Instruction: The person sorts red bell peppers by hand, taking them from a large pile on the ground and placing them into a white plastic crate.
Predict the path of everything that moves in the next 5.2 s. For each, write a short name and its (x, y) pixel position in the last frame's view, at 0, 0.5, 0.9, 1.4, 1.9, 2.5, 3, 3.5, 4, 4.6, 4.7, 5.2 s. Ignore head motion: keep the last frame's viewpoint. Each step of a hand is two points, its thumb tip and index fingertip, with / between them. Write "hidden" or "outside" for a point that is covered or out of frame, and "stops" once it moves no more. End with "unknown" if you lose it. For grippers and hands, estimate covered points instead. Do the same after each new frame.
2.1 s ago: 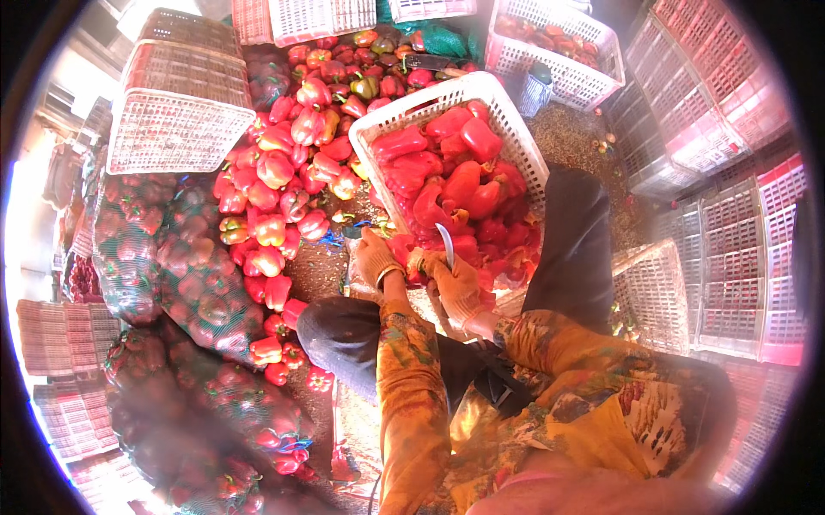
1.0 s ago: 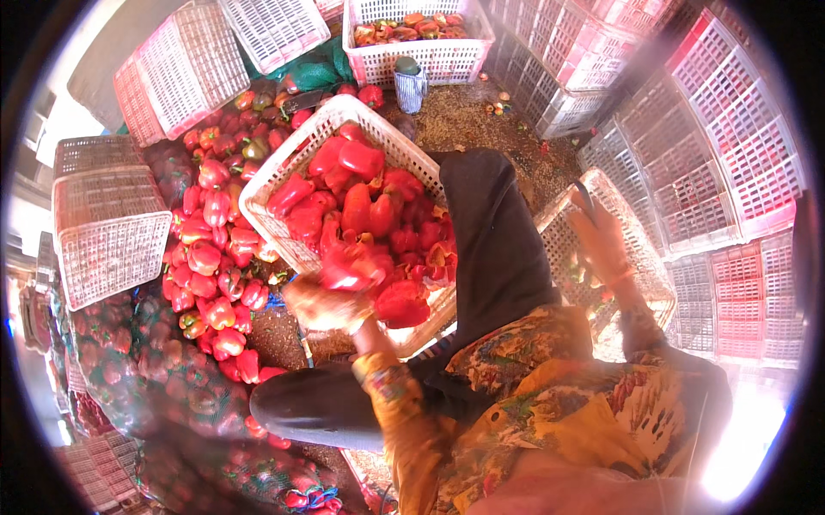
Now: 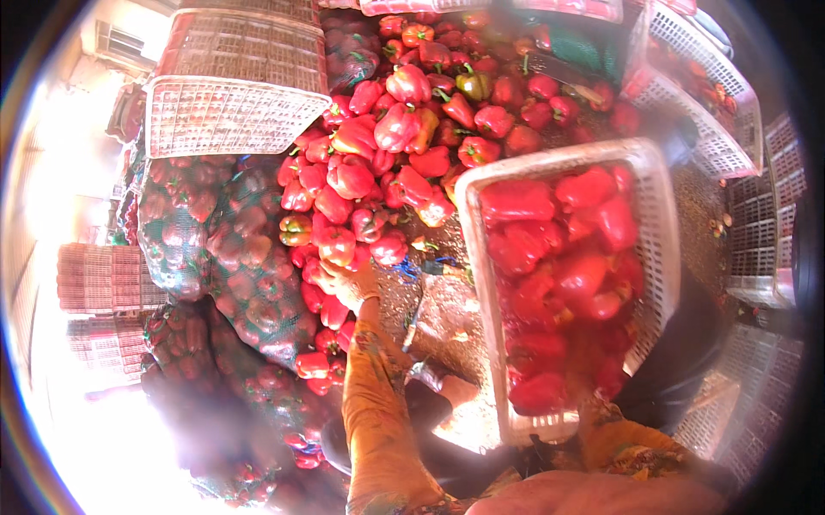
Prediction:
small curved knife: (590, 335) (566, 350) (538, 366) (528, 438) (566, 425) (579, 425) (592, 416) (606, 405) (622, 392) (557, 367) (566, 390) (553, 267)
red bell pepper: (336, 245) (346, 261) (428, 355) (463, 429) (531, 430) (546, 456) (574, 393) (574, 404) (595, 396) (568, 349) stops
pepper core with stem: hidden hidden hidden hidden hidden hidden (569, 395) (534, 408) (490, 421) (649, 433) hidden hidden
left hand: (365, 257)/(319, 260) (360, 263)/(329, 260) (451, 370)/(392, 336) (455, 453)/(426, 393) (532, 463)/(509, 382) (538, 476)/(539, 430) (568, 409)/(555, 392) (577, 408)/(578, 389) (484, 436)/(495, 411) (632, 458)/(650, 428) (649, 465)/(666, 435) (423, 287)/(420, 284)
right hand: (582, 328)/(584, 326) (587, 327)/(591, 319) (530, 388)/(526, 386) (534, 450)/(527, 437) (529, 469)/(558, 424) (581, 470)/(567, 421) (565, 414)/(602, 368) (562, 430)/(588, 383) (576, 425)/(608, 385) (544, 392)/(548, 366) (559, 415)/(559, 397) (541, 283)/(544, 289)

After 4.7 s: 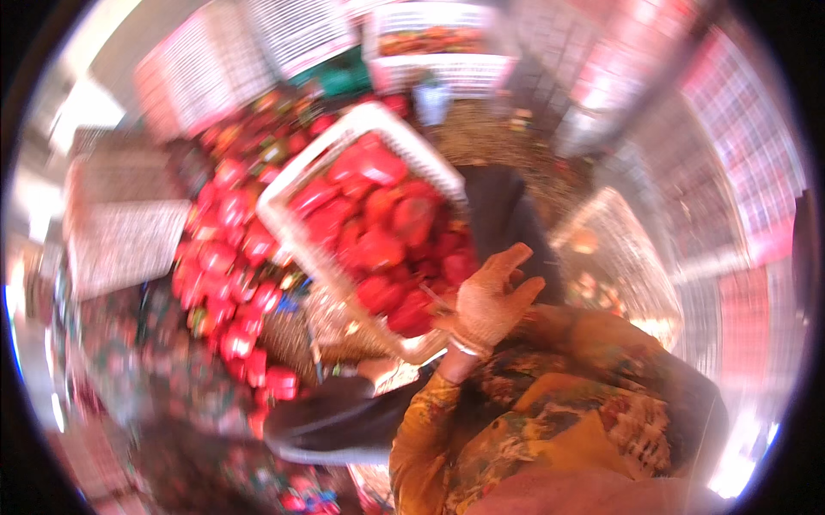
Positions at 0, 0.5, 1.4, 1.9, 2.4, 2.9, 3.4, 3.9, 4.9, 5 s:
small curved knife: (432, 296) (363, 221) (363, 226) (388, 362) (370, 301) (380, 299) (351, 264) (373, 259) (560, 194) (545, 188)
red bell pepper: hidden (217, 241) (234, 291) (374, 355) (366, 329) (368, 330) (346, 300) (347, 293) (338, 317) (350, 314)
pepper core with stem: hidden hidden hidden hidden hidden hidden hidden (365, 297) (530, 219) (592, 244)
left hand: (537, 284)/(522, 251) (289, 287)/(287, 288) (235, 315)/(237, 303) (341, 365)/(377, 346) (343, 323)/(346, 327) (334, 311)/(343, 321) (329, 297)/(326, 295) (322, 296)/(323, 297) (339, 309)/(324, 300) (343, 310)/(324, 302)
right hand: (441, 317)/(434, 308) (358, 235)/(369, 241) (359, 238)/(369, 244) (407, 355)/(394, 351) (372, 318)/(381, 330) (379, 319)/(381, 319) (353, 287)/(367, 304) (369, 278)/(370, 295) (547, 211)/(554, 213) (598, 241)/(606, 241)

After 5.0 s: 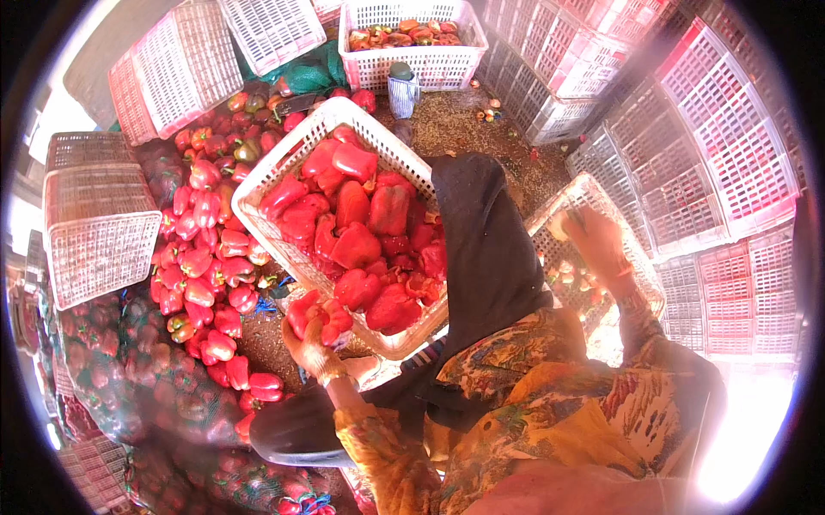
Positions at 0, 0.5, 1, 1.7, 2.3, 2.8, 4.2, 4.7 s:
small curved knife: (507, 172) (435, 153) (378, 254) (350, 268) (311, 286) (349, 306) (403, 223) (368, 272)
red bell pepper: (318, 317) (407, 253) hidden hidden hidden hidden hidden hidden
red bell pepper: hidden hidden (197, 333) (216, 349) (262, 325) (327, 312) (358, 272) (362, 298)
left hand: (312, 314)/(293, 307) (424, 267)/(394, 249) (271, 325)/(277, 322) (231, 347)/(215, 364) (263, 357)/(251, 331) (335, 346)/(293, 315) (367, 308)/(343, 292) (393, 305)/(338, 297)
right hand: (565, 222)/(574, 221) (425, 177)/(419, 187) (379, 261)/(389, 262) (402, 265)/(409, 264) (322, 298)/(322, 295) (374, 327)/(375, 319) (403, 249)/(398, 237) (367, 302)/(354, 293)

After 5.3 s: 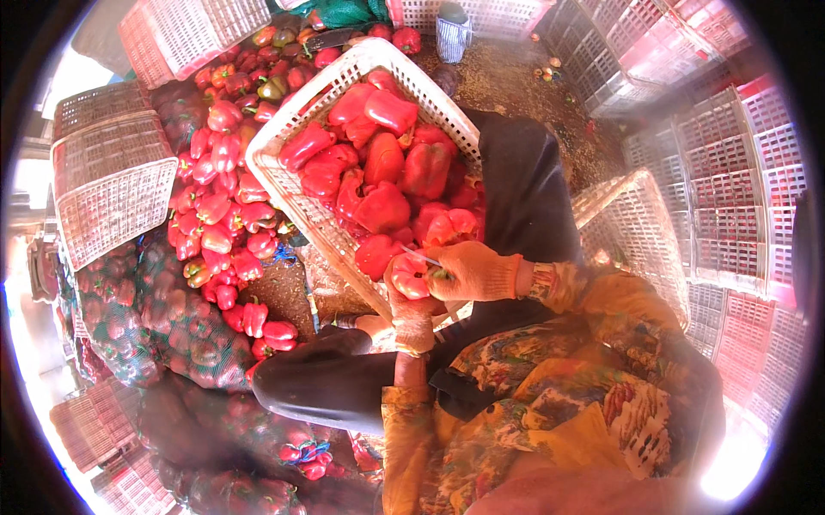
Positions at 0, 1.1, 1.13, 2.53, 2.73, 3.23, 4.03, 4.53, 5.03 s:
small curved knife: (420, 256) (328, 111) (327, 126) (337, 271) (355, 263) (383, 257) (630, 200) hidden hidden
red bell pepper: (411, 274) (335, 200) (335, 200) hidden hidden hidden hidden hidden hidden
red bell pepper: hidden hidden hidden (347, 306) (352, 301) (367, 287) (378, 218) hidden hidden
left hand: (443, 287)/(397, 256) (333, 241)/(323, 223) (320, 253)/(309, 238) (369, 302)/(311, 286) (378, 298)/(328, 282) (327, 271)/(341, 274) (348, 226)/(355, 223) (365, 257)/(358, 247) (288, 314)/(259, 315)
right hand: (432, 283)/(421, 259) (331, 135)/(326, 152) (325, 148)/(326, 161) (344, 295)/(346, 279) (357, 287)/(359, 287) (379, 268)/(382, 275) (617, 214)/(622, 201) (443, 162)/(445, 171) (460, 155)/(472, 151)

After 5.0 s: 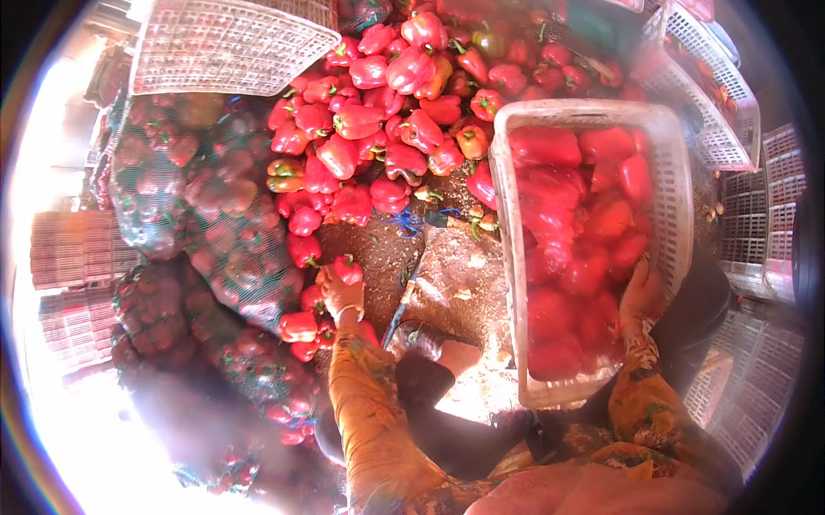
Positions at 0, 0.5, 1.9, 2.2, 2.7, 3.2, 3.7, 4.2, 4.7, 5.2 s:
small curved knife: hidden hidden (540, 331) (545, 351) (581, 258) (711, 396) (583, 210) (572, 234) (557, 232) (552, 320)
red bell pepper: (346, 272) (379, 284) (514, 334) (504, 310) (507, 318) (510, 359) hidden hidden hidden hidden
orange-red bell pepper: (298, 327) (298, 327) (298, 327) (298, 327) (298, 327) (298, 327) (298, 327) (302, 319) (321, 301) (521, 375)
left hand: (366, 276)/(332, 258) (389, 287)/(362, 271) (485, 302)/(493, 305) (477, 271)/(493, 281) (474, 274)/(494, 275) (475, 325)/(469, 305) (533, 315)/(534, 301) (337, 306)/(314, 332) (301, 307)/(314, 289) (474, 354)/(482, 328)
right hand: (646, 261)/(649, 260) (648, 263)/(654, 263) (527, 344)/(525, 332) (540, 358)/(536, 351) (565, 276)/(553, 282) (698, 398)/(705, 386) (571, 230)/(554, 239) (558, 256)/(556, 256) (544, 245)/(548, 240) (529, 343)/(520, 340)

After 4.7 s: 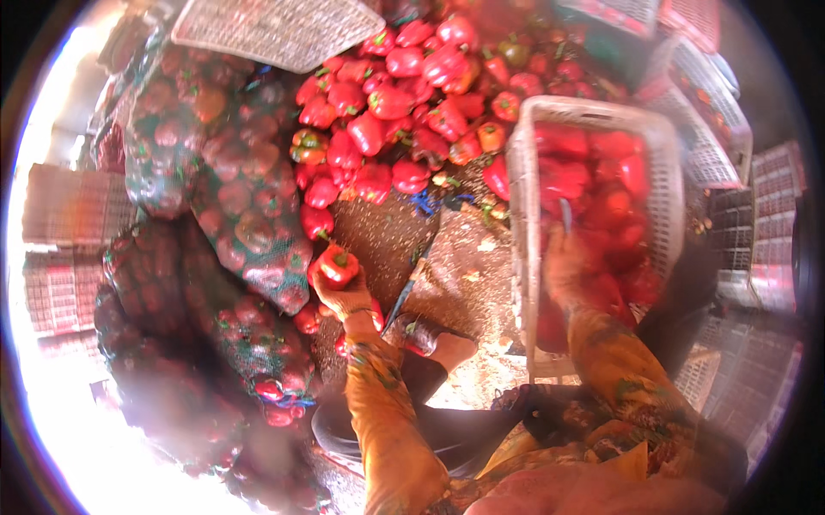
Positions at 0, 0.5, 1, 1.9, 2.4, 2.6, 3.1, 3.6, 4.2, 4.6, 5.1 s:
small curved knife: (566, 215) (568, 286) (554, 287) (545, 273) (559, 278) (550, 326) (632, 286) (698, 304) (584, 261) (587, 253) (596, 267)
orange-red bell pepper: (336, 267) (568, 334) (581, 334) (536, 314) (541, 328) (537, 328) (539, 352) (603, 345) hidden hidden hidden
red bell pepper: (375, 314) (375, 314) (375, 314) (375, 314) (375, 314) (375, 314) (375, 314) (375, 314) (375, 314) (362, 314) (437, 258)
left hand: (311, 274)/(325, 259) (499, 314)/(504, 292) (525, 295)/(519, 291) (484, 267)/(489, 270) (506, 277)/(497, 273) (506, 279)/(504, 278) (507, 318)/(481, 288) (570, 335)/(572, 303) (454, 288)/(444, 287) (363, 313)/(343, 315) (409, 262)/(422, 242)
right hand: (555, 225)/(557, 223) (549, 304)/(539, 305) (543, 311)/(536, 316) (538, 295)/(533, 297) (543, 299)/(539, 296) (552, 324)/(552, 319) (626, 314)/(622, 311) (684, 318)/(669, 316) (575, 269)/(572, 269) (581, 261)/(577, 265) (579, 268)/(579, 264)

